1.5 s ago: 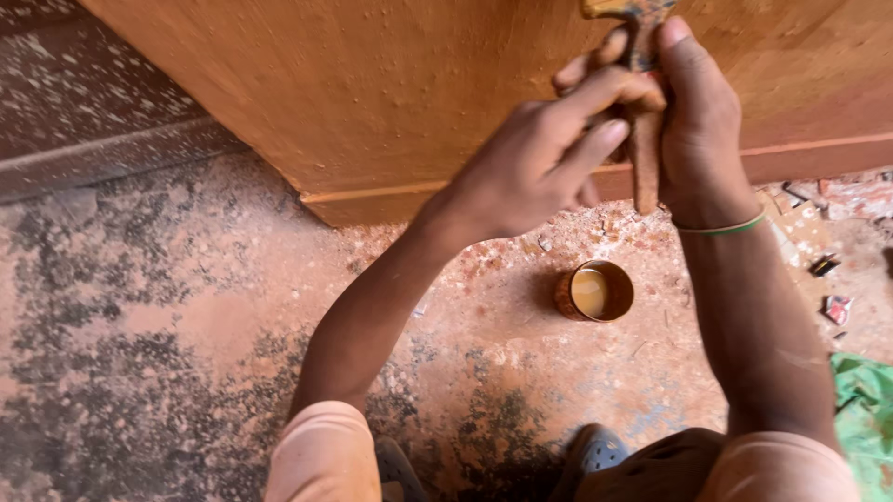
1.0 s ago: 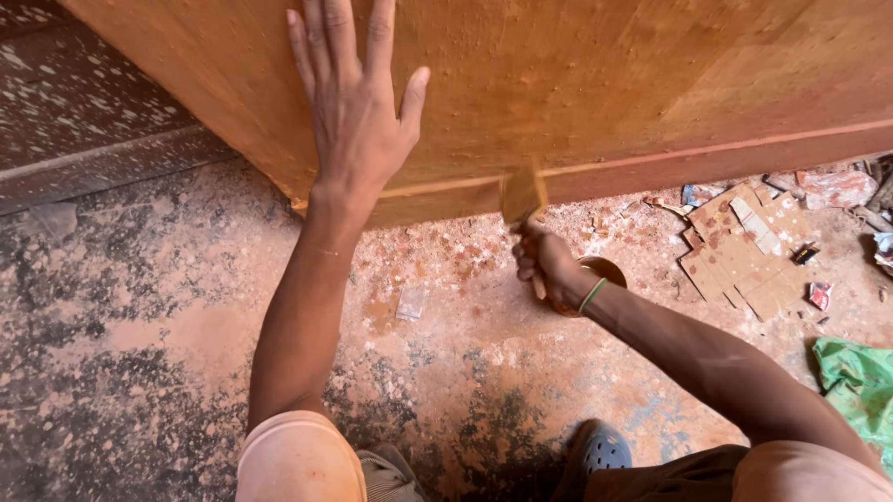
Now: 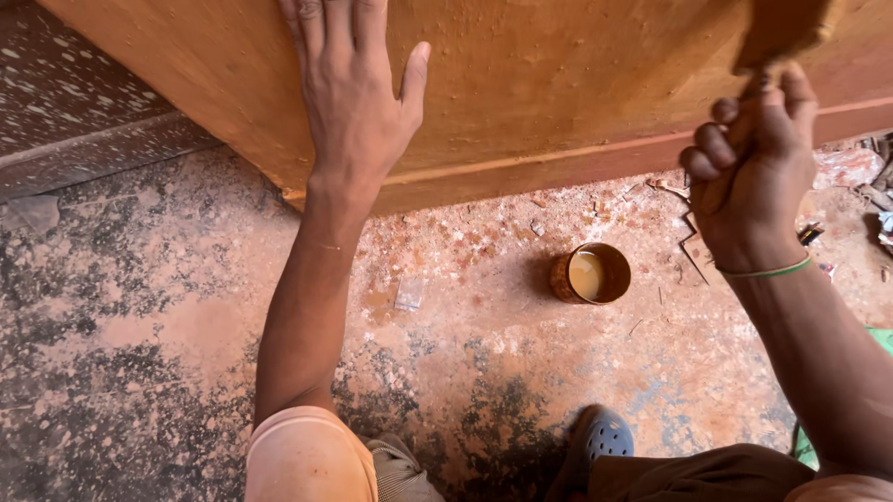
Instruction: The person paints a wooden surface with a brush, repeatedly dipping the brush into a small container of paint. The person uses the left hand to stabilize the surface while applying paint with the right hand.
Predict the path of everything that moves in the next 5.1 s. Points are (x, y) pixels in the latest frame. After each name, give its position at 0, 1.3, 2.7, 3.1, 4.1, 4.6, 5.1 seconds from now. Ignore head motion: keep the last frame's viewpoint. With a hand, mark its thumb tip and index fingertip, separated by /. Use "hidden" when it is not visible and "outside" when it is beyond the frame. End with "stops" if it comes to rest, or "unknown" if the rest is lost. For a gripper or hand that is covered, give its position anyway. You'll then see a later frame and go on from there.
paintbrush with wooden handle: (776, 53) (530, 146) (664, 156) (533, 181) (557, 191) (644, 169) (549, 144)
left hand: (421, 55)/outside (431, 63)/outside (446, 68)/outside (442, 65)/outside (434, 69)/outside (437, 63)/outside (423, 59)/outside
right hand: (757, 96)/(768, 70) (550, 194)/(536, 192) (648, 179)/(651, 171) (540, 217)/(533, 201) (564, 217)/(558, 202) (630, 187)/(635, 179) (560, 192)/(545, 156)

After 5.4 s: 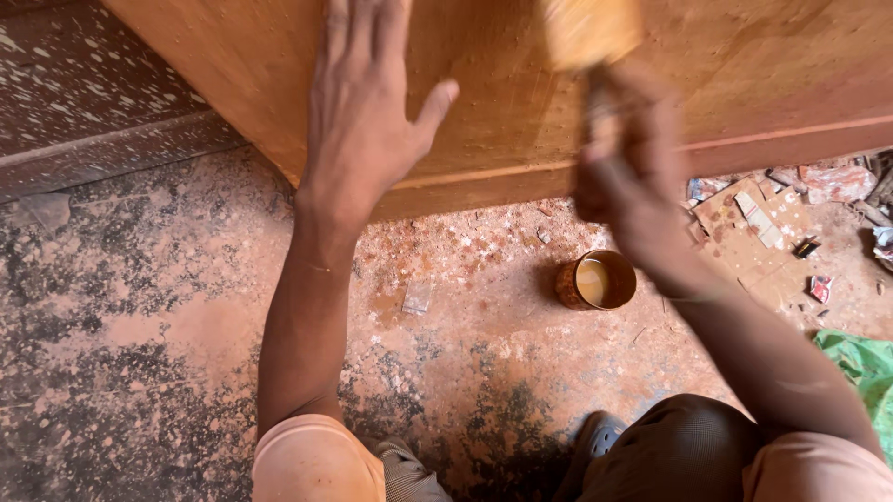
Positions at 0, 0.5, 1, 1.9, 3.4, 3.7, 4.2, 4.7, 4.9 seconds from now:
paintbrush with wooden handle: (597, 64) (529, 156) (543, 190) (584, 168) (520, 91) (486, 112) (469, 158) (494, 112) (468, 204)
left hand: (452, 88)/outside (448, 146)/(406, 12) (448, 146)/(401, 13) (444, 142)/(398, 9) (409, 138)/(373, 17) (413, 148)/(370, 15) (416, 154)/(365, 14) (423, 157)/(370, 16) (425, 154)/(371, 14)
right hand: (586, 146)/(601, 74) (538, 190)/(521, 172) (549, 228)/(548, 190) (581, 211)/(589, 176) (530, 174)/(536, 101) (484, 177)/(487, 117) (475, 198)/(464, 162) (496, 197)/(506, 117) (468, 242)/(465, 199)

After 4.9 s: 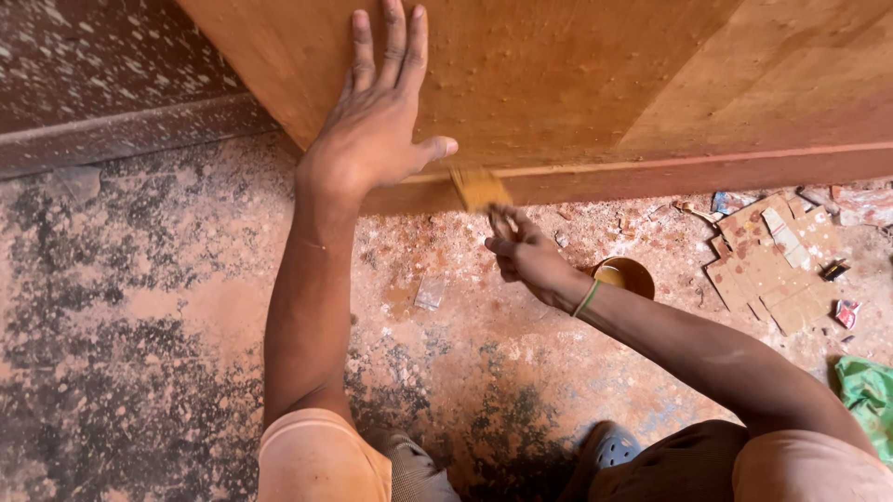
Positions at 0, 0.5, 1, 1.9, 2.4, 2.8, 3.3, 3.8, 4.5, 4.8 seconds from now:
paintbrush with wooden handle: (490, 204) (632, 29) (520, 214) (559, 206) (821, 75) (620, 194) (693, 88) (523, 218) (549, 135) (514, 214)
left hand: (454, 150)/(416, 7) (455, 151)/(416, 7) (458, 149)/(416, 6) (466, 142)/(412, 1) (472, 136)/(404, 4) (478, 136)/(408, 5) (480, 139)/(412, 12) (470, 146)/(421, 11) (457, 153)/(424, 8) (459, 151)/(428, 9)
right hand: (487, 241)/(487, 199) (587, 162)/(651, 45) (510, 244)/(513, 206) (561, 244)/(560, 206) (780, 139)/(860, 51) (615, 241)/(627, 205) (688, 172)/(706, 99) (528, 252)/(525, 219) (553, 205)/(558, 142) (517, 244)/(511, 209)

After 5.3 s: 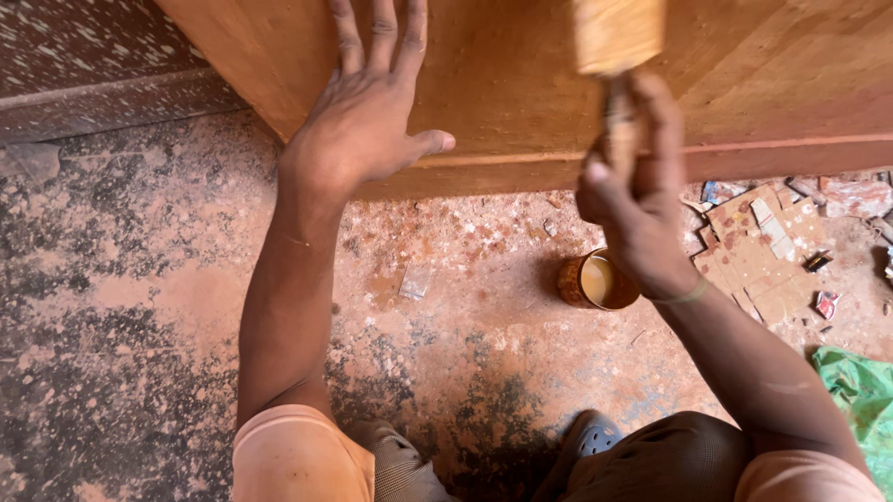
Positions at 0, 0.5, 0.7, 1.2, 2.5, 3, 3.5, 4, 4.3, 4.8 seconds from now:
paintbrush with wooden handle: (617, 70) (529, 171) (549, 114) (508, 185) (586, 101) (505, 200) (609, 83) (523, 195) (559, 128) (519, 201)
right hand: (592, 174)/(636, 93) (524, 214)/(527, 175) (557, 195)/(567, 122) (510, 233)/(510, 187) (577, 184)/(607, 113) (514, 234)/(512, 204) (590, 174)/(620, 107) (522, 228)/(523, 199) (556, 201)/(574, 143) (523, 238)/(525, 205)

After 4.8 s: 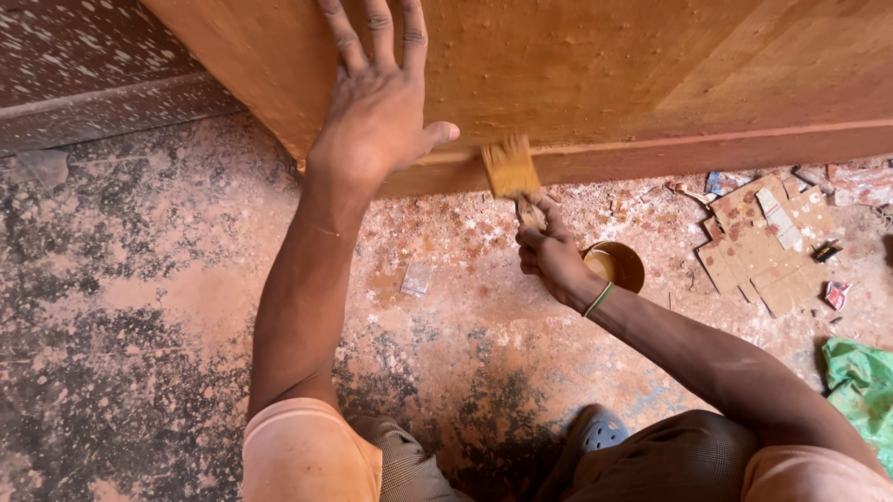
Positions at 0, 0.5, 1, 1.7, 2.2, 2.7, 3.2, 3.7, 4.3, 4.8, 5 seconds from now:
paintbrush with wooden handle: (519, 192) (598, 95) (525, 197) outside (423, 212) outside (448, 197) (456, 191) (618, 181) (570, 172) (676, 172)
left hand: (453, 133)/outside (453, 131)/outside (453, 130)/outside (446, 147)/outside (385, 135)/(346, 4) (258, 42)/outside (334, 89)/outside (431, 149)/(383, 14) (453, 149)/(400, 12) stops
right hand: (524, 230)/(525, 196) (581, 191)/(614, 113) (528, 234)/(531, 197) (565, 79)/outside (425, 241)/(425, 213) (439, 137)/(462, 32) (437, 241)/(460, 206) (468, 232)/(467, 225) (607, 209)/(602, 204) (572, 205)/(567, 196) (655, 190)/(650, 187)

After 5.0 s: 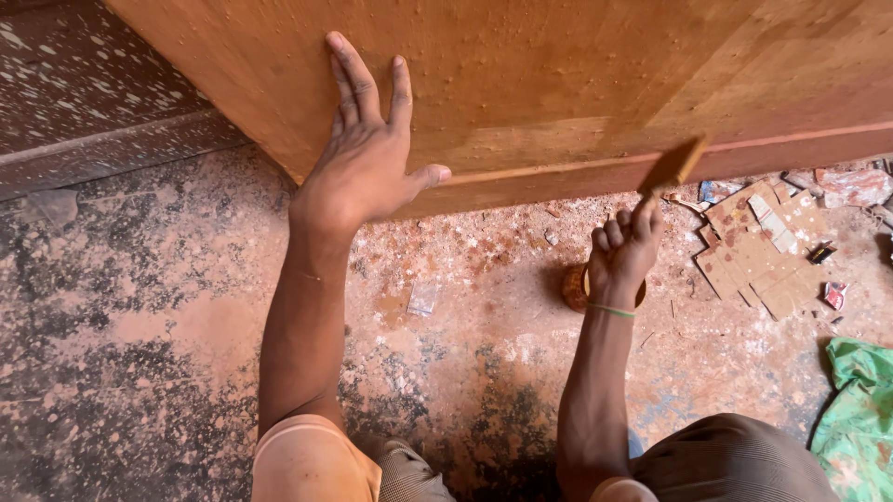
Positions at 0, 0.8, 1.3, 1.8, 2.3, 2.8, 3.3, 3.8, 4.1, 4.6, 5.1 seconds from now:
paintbrush with wooden handle: (661, 181) (669, 166) (564, 168) (484, 201) (631, 194) (509, 176) (566, 155) (602, 141) (612, 129) (594, 127) (514, 135)
right hand: (642, 199)/(637, 196) (660, 198)/(654, 186) (560, 210)/(564, 191) (489, 248)/(484, 229) (613, 218)/(605, 216) (507, 234)/(509, 209) (548, 201)/(559, 178) (593, 199)/(604, 168) (588, 177)/(600, 161) (584, 191)/(593, 154) (517, 202)/(519, 170)

